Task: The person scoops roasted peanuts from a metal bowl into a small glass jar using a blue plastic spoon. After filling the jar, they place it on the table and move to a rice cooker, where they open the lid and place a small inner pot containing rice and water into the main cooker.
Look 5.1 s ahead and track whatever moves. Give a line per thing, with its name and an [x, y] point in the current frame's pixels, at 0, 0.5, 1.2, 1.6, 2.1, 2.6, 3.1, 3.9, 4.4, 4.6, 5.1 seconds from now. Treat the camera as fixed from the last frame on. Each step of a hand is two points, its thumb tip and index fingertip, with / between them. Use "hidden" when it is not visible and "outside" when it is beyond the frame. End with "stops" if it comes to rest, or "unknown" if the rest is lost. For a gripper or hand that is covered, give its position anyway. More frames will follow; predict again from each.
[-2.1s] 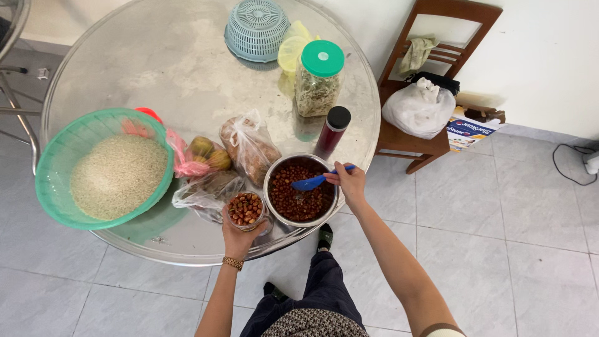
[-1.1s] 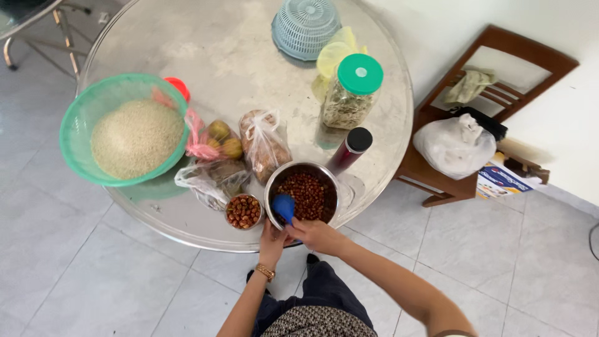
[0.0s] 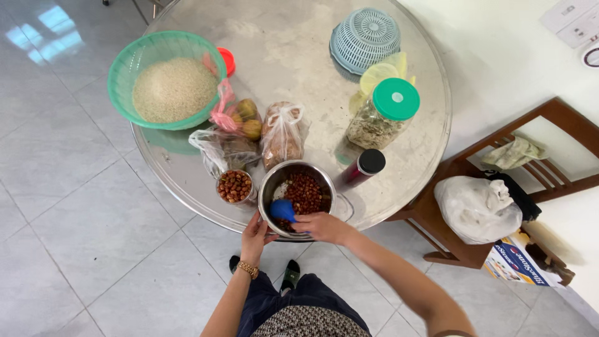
blue plastic spoon: [285, 212] [299, 223] [289, 212] [281, 192] [306, 203] [309, 189] [282, 209] stops
clear jar with yellow label: [237, 188] [237, 188] [237, 188] [237, 188] [237, 188] [237, 188] [240, 188] [233, 200] [227, 204] [226, 200] [230, 207]
clear plastic jar lid: [341, 208] [341, 208] [341, 208] [341, 208] [341, 208] [343, 206] [345, 205] [253, 196] [223, 199] [219, 195] [268, 183]
left hand: [264, 222]/[261, 209] [265, 219]/[263, 207] [265, 219]/[262, 206] [264, 217]/[261, 204] [269, 219]/[262, 207] [261, 220]/[243, 204] [262, 200]/[224, 173] [253, 212]/[225, 187] [243, 213]/[221, 184] [243, 211]/[223, 184] [236, 227]/[228, 185]
right hand: [311, 234]/[294, 227] [316, 235]/[310, 229] [319, 225]/[303, 222] [298, 207]/[289, 201] [322, 217]/[317, 208] [321, 209]/[318, 200] [341, 216]/[356, 188] [252, 221]/[243, 181] [228, 219]/[208, 186] [223, 215]/[205, 181] [264, 204]/[271, 165]

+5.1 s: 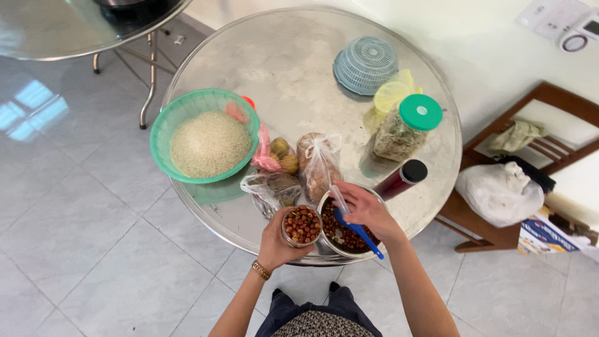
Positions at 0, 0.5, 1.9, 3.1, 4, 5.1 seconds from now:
blue plastic spoon: [356, 229] [356, 229] [356, 229] [373, 231] [384, 236] [380, 194]
clear jar with yellow label: [301, 229] [298, 228] [328, 257] [314, 235] [313, 204] [370, 217]
clear plastic jar lid: [339, 199] [385, 227] stops
left hand: [311, 247]/[294, 210] [307, 238]/[293, 203] [332, 274]/[318, 230] [316, 248]/[308, 212] [309, 226]/[330, 194] [339, 233]/[349, 188]
right hand: [343, 219]/[335, 183] [390, 230]/[410, 219] [317, 287]/[324, 245] [383, 245]/[380, 239] [386, 251]/[387, 243] [347, 263]/[339, 260]

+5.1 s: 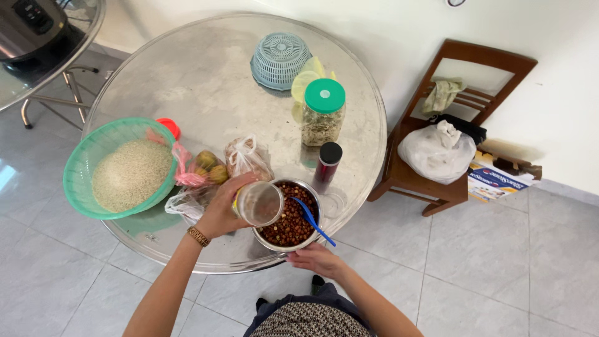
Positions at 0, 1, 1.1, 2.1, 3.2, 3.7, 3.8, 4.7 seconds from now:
metal bowl of peanuts: [287, 217] [281, 175] [283, 171] [287, 175] stops
clear jar with yellow label: [256, 204] [245, 232] [247, 228] [296, 231] [266, 214] [269, 219] stops
left hand: [259, 225]/[253, 178] [269, 243]/[236, 221] [272, 240]/[238, 219] [324, 250]/[287, 210] [287, 226]/[255, 203] [244, 257]/[219, 231] [221, 265]/[207, 243] [127, 250]/[125, 239]
right hand: [300, 250]/[293, 249] [293, 195]/[288, 193] [294, 191]/[290, 190] [245, 178]/[242, 193] [280, 235]/[281, 207] [273, 263]/[271, 257] [253, 263]/[252, 260] [178, 225]/[182, 223]

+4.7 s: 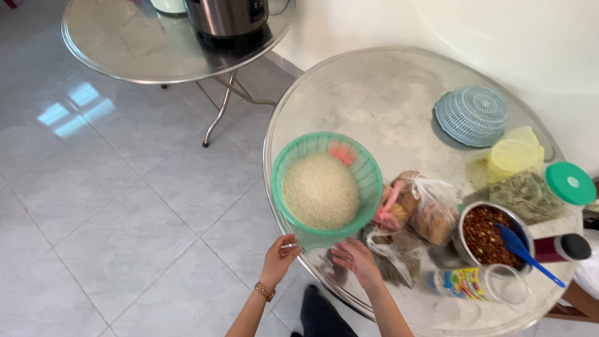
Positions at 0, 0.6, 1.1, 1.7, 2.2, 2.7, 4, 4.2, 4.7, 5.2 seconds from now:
large black and steel rice cooker: [229, 19] [229, 19] [229, 19] [229, 20] [230, 10] outside [232, 19] stops
small mint green rice cooker: [168, 6] [168, 6] [168, 6] [168, 6] [168, 6] [168, 6] [168, 6] [168, 6] outside [144, 15]
left hand: [297, 250]/[294, 237] [233, 201]/[235, 194] [185, 92]/[187, 89] [175, 30]/[177, 27] [183, 6]/outside outside outside outside [141, 13]/[139, 7] [122, 9]/[96, 3]
right hand: [348, 243]/[343, 239] [242, 225]/[238, 226] [204, 67]/[203, 71] [177, 3]/[191, 4] outside outside outside outside outside outside

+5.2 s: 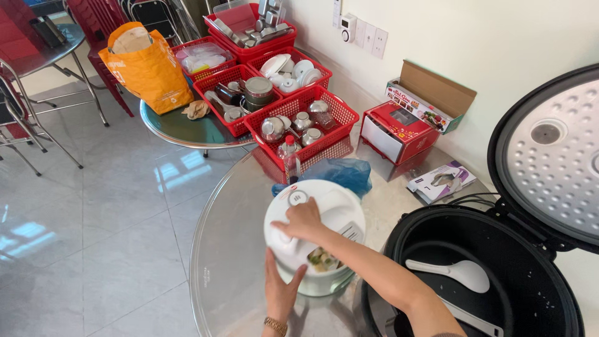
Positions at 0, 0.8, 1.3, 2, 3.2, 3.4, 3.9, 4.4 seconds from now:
small mint green rice cooker: [314, 234] [307, 242] [299, 238] [299, 239] [276, 236] stops
grey inner pot: hidden hidden [298, 232] [298, 232] [444, 265] [497, 272] [506, 288] [491, 280]
left hand: [303, 267]/[268, 249] [287, 268]/[251, 242] [317, 171]/[316, 146] [263, 232]/[254, 218] [369, 250]/[357, 232] [436, 250]/[424, 232] [463, 260]/[456, 245] [446, 247]/[441, 235]
right hand: [274, 226]/[295, 224] [279, 225]/[293, 220] [354, 183]/[366, 139] [338, 206]/[340, 187] [542, 298]/[546, 282] [573, 307]/[580, 295] [546, 307]/[556, 301] [552, 306]/[542, 291]

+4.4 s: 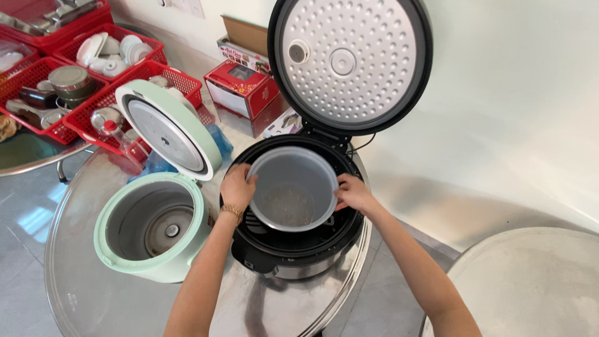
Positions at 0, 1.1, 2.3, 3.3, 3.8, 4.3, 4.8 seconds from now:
grey inner pot: [292, 188] [277, 183] [221, 160] [274, 197] stops
white rice paddle: hidden hidden hidden [318, 249] [296, 249] [280, 244] [264, 261]
left hand: [256, 176]/[250, 168] [234, 199]/[237, 205] [189, 213]/[194, 221] [243, 217]/[245, 211] [244, 212]/[245, 212] [246, 213]/[238, 209] [246, 211]/[239, 207]
right hand: [335, 190]/[333, 182] [324, 153]/[319, 142] [286, 181]/[286, 165] [339, 304]/[341, 301] [307, 300]/[323, 314] [310, 295]/[326, 317] [301, 304]/[304, 318]

